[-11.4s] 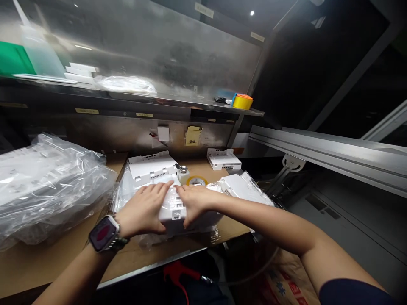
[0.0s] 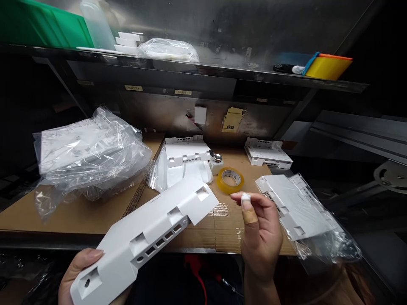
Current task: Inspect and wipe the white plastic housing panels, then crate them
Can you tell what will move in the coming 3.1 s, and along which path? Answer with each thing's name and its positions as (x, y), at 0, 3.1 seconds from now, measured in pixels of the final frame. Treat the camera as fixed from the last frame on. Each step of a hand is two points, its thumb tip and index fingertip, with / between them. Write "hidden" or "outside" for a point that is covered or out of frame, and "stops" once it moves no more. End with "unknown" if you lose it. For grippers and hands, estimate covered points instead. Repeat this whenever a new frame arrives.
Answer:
white Huawei housing panel: (145, 240) (147, 249)
small white wiping sponge: (245, 199) (274, 202)
left hand: (109, 255)/(114, 238) (104, 243)/(120, 231)
right hand: (246, 204)/(246, 196) (277, 199)/(283, 195)

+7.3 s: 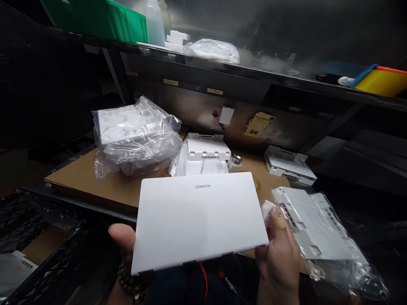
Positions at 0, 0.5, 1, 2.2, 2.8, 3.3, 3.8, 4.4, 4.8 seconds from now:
white Huawei housing panel: (200, 220) (195, 224) (197, 226) (218, 218) (220, 212) (209, 206) (200, 203) (174, 207) (172, 205)
small white wiping sponge: (268, 211) (260, 214) (259, 216) (273, 224) (272, 234) (185, 247) (183, 246) (234, 221) (241, 213)
right hand: (272, 206)/(261, 204) (268, 210)/(255, 206) (268, 212)/(257, 208) (288, 214)/(269, 218) (282, 228)/(275, 223) (196, 250)/(191, 239) (195, 245)/(189, 239) (248, 224)/(243, 216) (254, 220)/(249, 213)

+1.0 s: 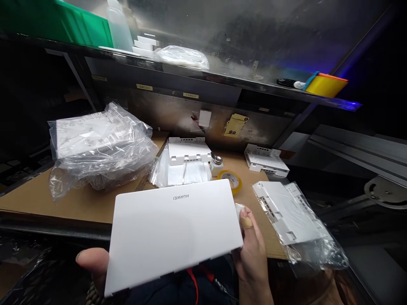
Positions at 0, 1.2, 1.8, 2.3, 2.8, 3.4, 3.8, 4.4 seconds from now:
white Huawei housing panel: (174, 233) (195, 222) (198, 216) (187, 210) (178, 209) (153, 217) (153, 215) (174, 230)
small white wiping sponge: (240, 213) (252, 219) (251, 228) (165, 258) (164, 256) (216, 221) (223, 212) (223, 191)
left hand: (80, 253)/(146, 217) (165, 227)/(170, 232) (153, 212)/(175, 188) (167, 217)/(168, 181) (154, 218)/(155, 183) (110, 235)/(111, 195) (111, 236)/(118, 205) (127, 250)/(131, 206)
right hand: (242, 209)/(235, 205) (258, 207)/(244, 214) (254, 222)/(250, 218) (171, 259)/(164, 249) (171, 253)/(164, 249) (226, 223)/(220, 216) (231, 218)/(226, 212) (233, 194)/(230, 188)

